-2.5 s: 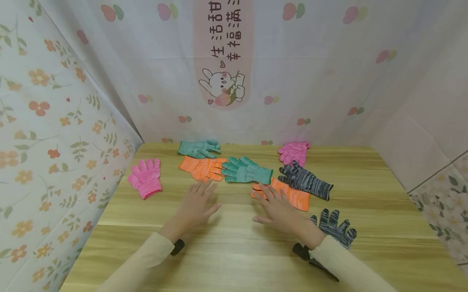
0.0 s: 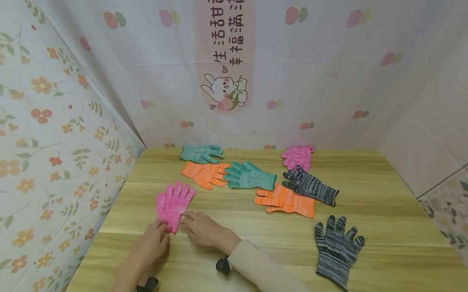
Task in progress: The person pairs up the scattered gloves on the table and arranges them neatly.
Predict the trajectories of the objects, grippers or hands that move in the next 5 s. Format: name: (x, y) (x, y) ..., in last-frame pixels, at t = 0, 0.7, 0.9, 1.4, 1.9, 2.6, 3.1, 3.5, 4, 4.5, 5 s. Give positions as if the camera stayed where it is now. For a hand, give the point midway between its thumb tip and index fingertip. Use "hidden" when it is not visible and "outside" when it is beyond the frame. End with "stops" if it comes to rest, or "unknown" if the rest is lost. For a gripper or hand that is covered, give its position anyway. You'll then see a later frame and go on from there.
left hand: (171, 234) (159, 231) (160, 233) (164, 233) stops
right hand: (185, 227) (184, 232) (184, 234) (187, 236) (188, 236) (225, 204) (277, 181) (304, 170) (306, 167) (306, 167) (309, 159)

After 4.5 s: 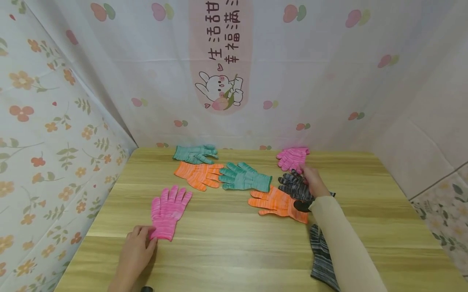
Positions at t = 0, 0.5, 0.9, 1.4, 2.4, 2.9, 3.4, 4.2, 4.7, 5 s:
pink knit glove: (293, 158) (292, 159) (293, 162) (270, 164) (208, 206) (168, 203) (180, 205) (185, 201) (176, 184) (166, 189)
right hand: (302, 168) (305, 161) (303, 149) (279, 144) (202, 192) (183, 183) (204, 184) (184, 221) (180, 185) (171, 197)

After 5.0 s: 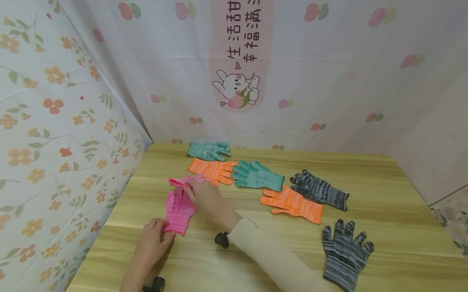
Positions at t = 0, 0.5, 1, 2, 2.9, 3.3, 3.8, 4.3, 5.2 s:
pink knit glove: (184, 183) (184, 202) stops
left hand: (172, 230) (167, 228) (166, 228) (164, 226) (165, 225) (164, 222) (180, 197) (178, 198) (173, 198)
right hand: (187, 191) (183, 226) (181, 227) (183, 229) (185, 235) stops

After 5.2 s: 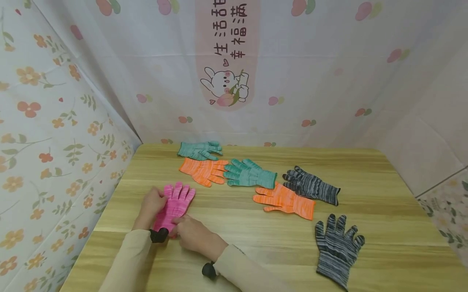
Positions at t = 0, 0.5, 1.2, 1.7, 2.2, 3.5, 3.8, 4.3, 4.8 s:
left hand: (164, 199) (177, 192) (176, 196) (172, 198) (173, 195) (181, 196) (186, 192) (178, 186) (169, 219)
right hand: (179, 238) (179, 239) (181, 238) (182, 237) (187, 227) (188, 228) (188, 228) (187, 226) (184, 229)

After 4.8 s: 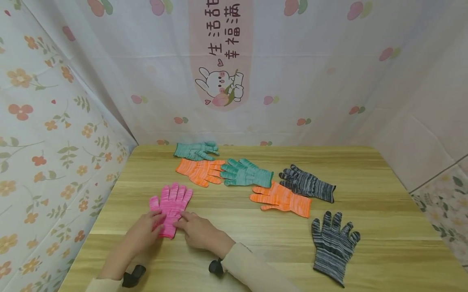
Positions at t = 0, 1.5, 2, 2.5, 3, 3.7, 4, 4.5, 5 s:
teal knit glove: (246, 174) (246, 174) (246, 174) (246, 174) (246, 174) (246, 174) (246, 174) (244, 166) (236, 168)
left hand: (166, 220) (156, 214) (157, 214) (165, 208) (184, 216) (186, 219) (190, 215) (206, 199) (223, 165)
right hand: (181, 230) (175, 240) (176, 240) (174, 237) (214, 207) (272, 174) (273, 171) (260, 154) (239, 151)

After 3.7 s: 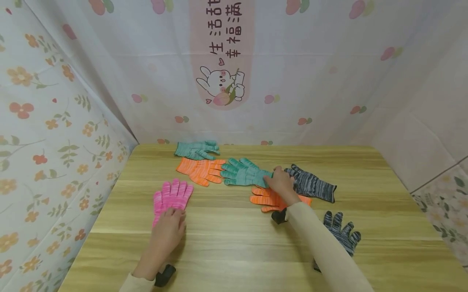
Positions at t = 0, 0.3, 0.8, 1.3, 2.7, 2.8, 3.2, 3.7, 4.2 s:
teal knit glove: (246, 174) (246, 174) (244, 166) (237, 167) (228, 211) (227, 211) (222, 206) stops
left hand: (186, 219) (191, 215) (207, 198) (224, 164) (216, 217) (217, 218) (214, 217) stops
right hand: (273, 173) (274, 170) (261, 154) (240, 151) (225, 238) (224, 242) (223, 237) (221, 233) (230, 208)

